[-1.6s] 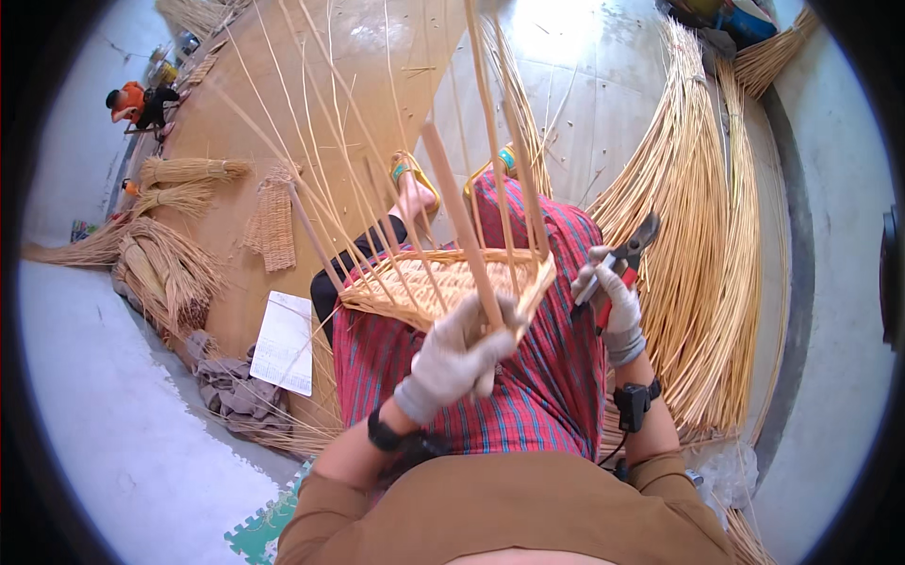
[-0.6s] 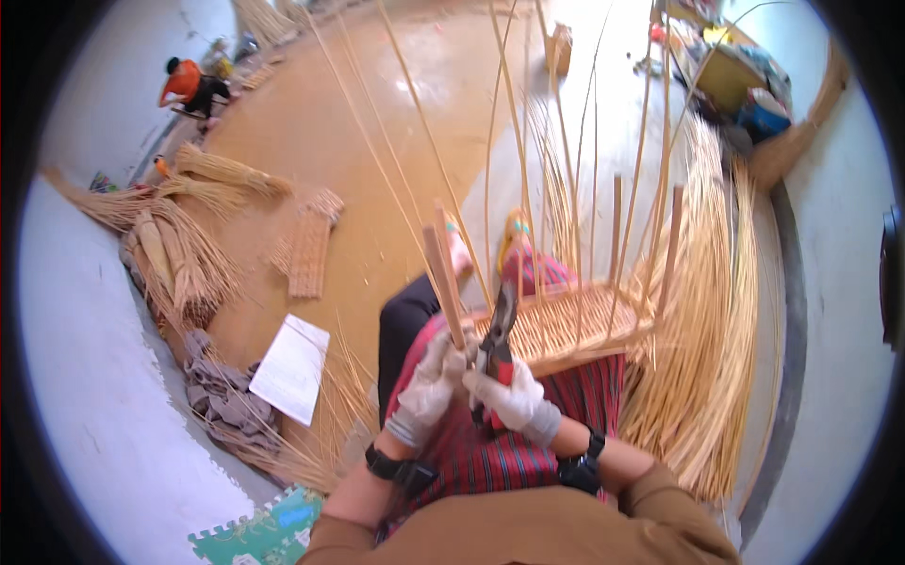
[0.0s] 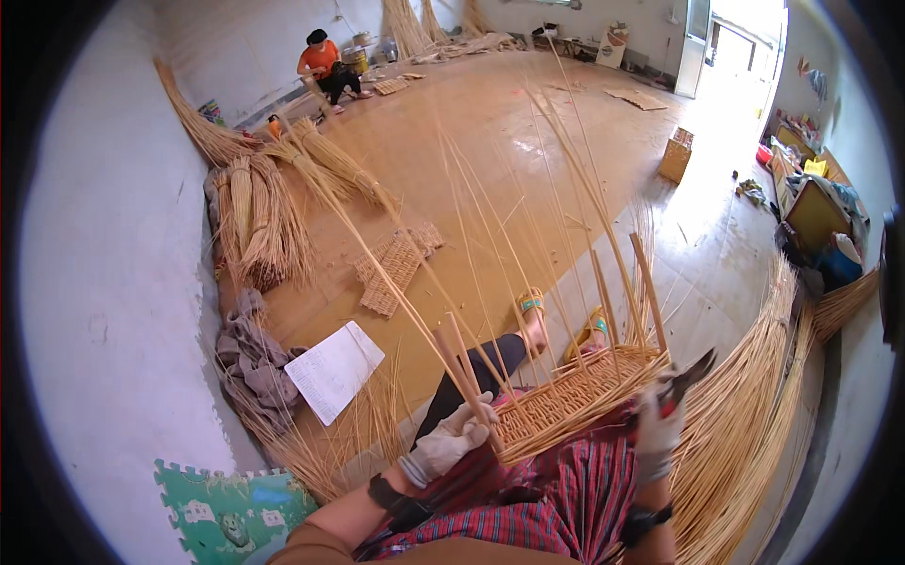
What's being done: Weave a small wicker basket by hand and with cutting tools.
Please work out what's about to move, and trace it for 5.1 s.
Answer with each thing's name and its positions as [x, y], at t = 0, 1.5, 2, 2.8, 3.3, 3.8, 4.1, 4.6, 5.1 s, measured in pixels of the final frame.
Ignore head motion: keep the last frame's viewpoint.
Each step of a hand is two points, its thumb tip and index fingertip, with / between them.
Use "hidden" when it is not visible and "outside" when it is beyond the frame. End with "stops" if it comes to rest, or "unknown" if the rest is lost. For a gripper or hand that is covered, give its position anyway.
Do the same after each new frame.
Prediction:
small wicker basket with upright stakes: [577, 398] [549, 418] [549, 418] [549, 418] [547, 414] [564, 409] [560, 411] [568, 415] [568, 415]
red-handled pruning shears: [673, 391] [652, 464] [587, 456] [547, 433] [664, 407] [568, 454] [562, 501] [563, 468] [588, 490]
bunch of thin wicker offcuts: hidden [579, 523] [565, 528] [565, 464] [573, 455] [498, 471] [512, 489] [543, 526] [504, 465]
left hand: [485, 430]/[495, 412] [556, 509]/[580, 509] [540, 519]/[571, 511] [582, 511]/[610, 500] [586, 468]/[596, 430] [521, 405]/[533, 395] [509, 413]/[510, 392] [539, 514]/[559, 510] [490, 443]/[510, 437]
right hand: [647, 393]/[664, 372] [654, 487]/[681, 452] [589, 474]/[615, 435] [560, 454]/[575, 435] [657, 411]/[647, 422] [547, 483]/[558, 446] [561, 522]/[586, 489] [554, 494]/[586, 472] [587, 503]/[611, 480]

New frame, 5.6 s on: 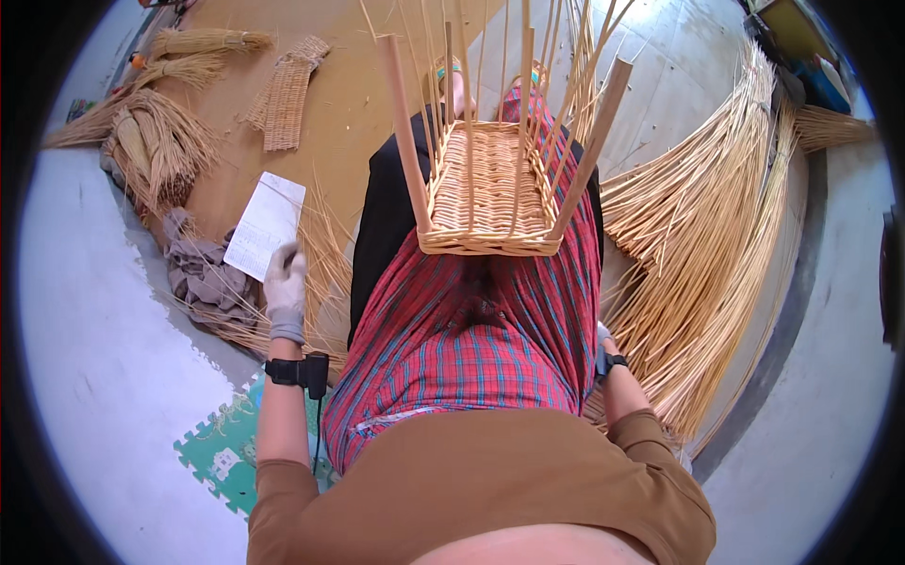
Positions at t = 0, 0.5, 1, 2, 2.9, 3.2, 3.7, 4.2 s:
small wicker basket with upright stakes: [489, 189] [478, 188] [466, 222] [495, 160] [491, 196] [487, 191] [488, 189] [481, 179]
left hand: [299, 255]/[295, 244] [556, 251]/[556, 205] [359, 309]/[363, 281] [452, 160]/[437, 99] [470, 218]/[462, 185] [463, 231]/[466, 203] [465, 205]/[489, 172] [448, 193]/[448, 156]
right hand: [572, 314]/[578, 309] [567, 307]/[573, 303] [635, 179]/[643, 157] [543, 178]/[569, 127] [542, 229]/[570, 198] [535, 241]/[558, 213] [580, 228]/[610, 182] [655, 178]/[664, 184]

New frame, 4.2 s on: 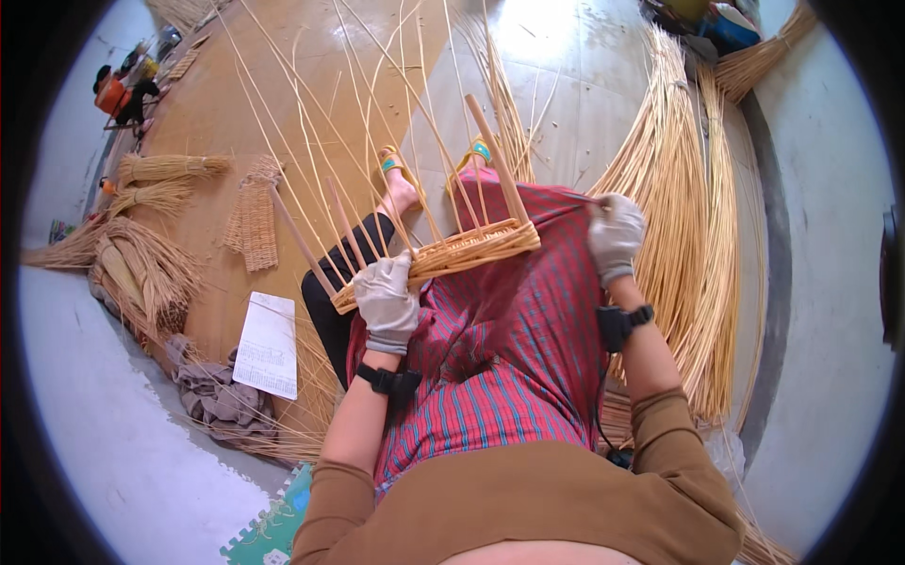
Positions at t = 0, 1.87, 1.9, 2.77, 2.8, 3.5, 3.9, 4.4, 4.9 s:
small wicker basket with upright stakes: [441, 260] [499, 204] [497, 207] [435, 267] stops
left hand: [416, 280]/[407, 249] [238, 299]/[239, 296] [227, 316]/[225, 313] [360, 313]/[353, 298] [360, 313]/[352, 298] [442, 252]/[443, 260] [438, 259]/[438, 260] [441, 265]/[440, 258] [440, 267]/[425, 239]
right hand: [591, 205]/[600, 206] [590, 255]/[587, 247] [587, 256]/[585, 247] [522, 245]/[537, 227] [522, 244]/[537, 222] [503, 187]/[489, 215] [553, 113]/[528, 148] [615, 60]/[606, 70] [446, 222]/[435, 208]

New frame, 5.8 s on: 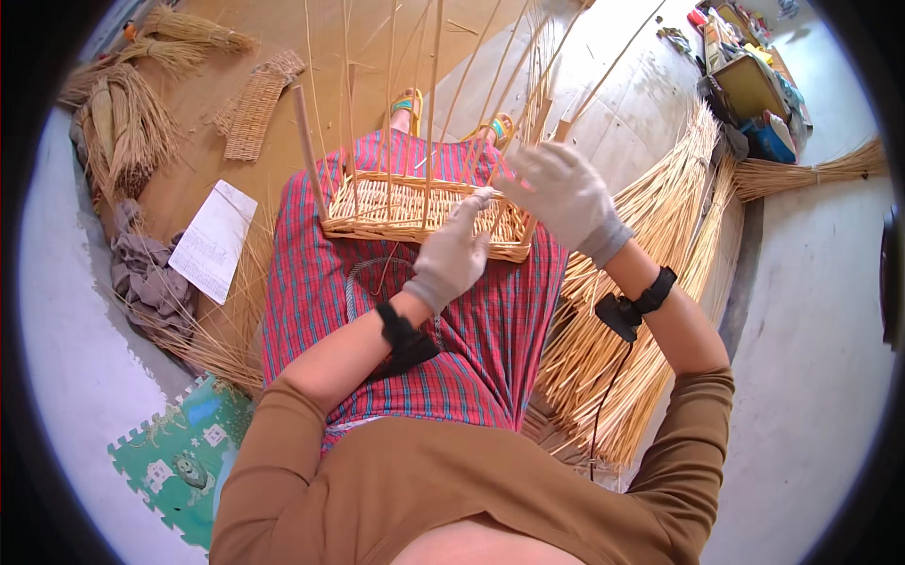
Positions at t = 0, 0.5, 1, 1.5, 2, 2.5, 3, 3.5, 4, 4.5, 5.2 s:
small wicker basket with upright stakes: [427, 215] [426, 211] [427, 212] [430, 213] [434, 221] [428, 214] [440, 215] [437, 193] [443, 218] [430, 214] [425, 210]
left hand: [484, 230]/[487, 198] [485, 255]/[497, 242] [482, 253]/[493, 240] [474, 250]/[488, 231] [322, 216]/[326, 203] [322, 214]/[321, 192] [340, 211]/[334, 171] [450, 213]/[483, 169] [424, 243]/[447, 224] [420, 232]/[435, 208] [407, 229]/[422, 205]
right hand: [530, 190]/[520, 172] [561, 190]/[575, 199] [615, 217]/[621, 219] [625, 204]/[642, 183] [545, 201]/[528, 206] [581, 203]/[527, 203] [604, 223]/[566, 201] [555, 219]/[547, 197] [501, 262]/[507, 242] [507, 269]/[518, 243] [479, 355]/[482, 354]

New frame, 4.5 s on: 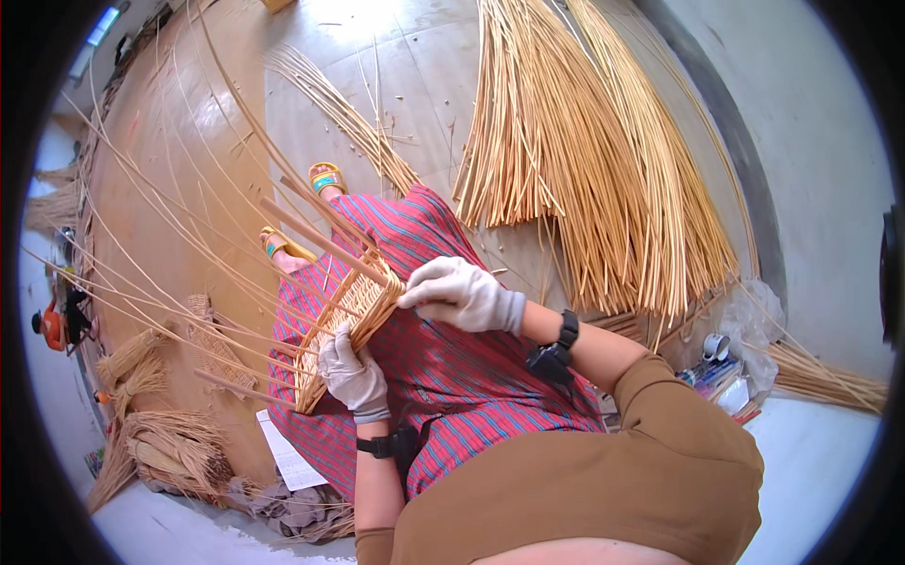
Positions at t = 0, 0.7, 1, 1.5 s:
right hand: [424, 314]/[403, 293] [527, 324]/[530, 318] [516, 296]/[511, 282] [501, 310]/[499, 304]

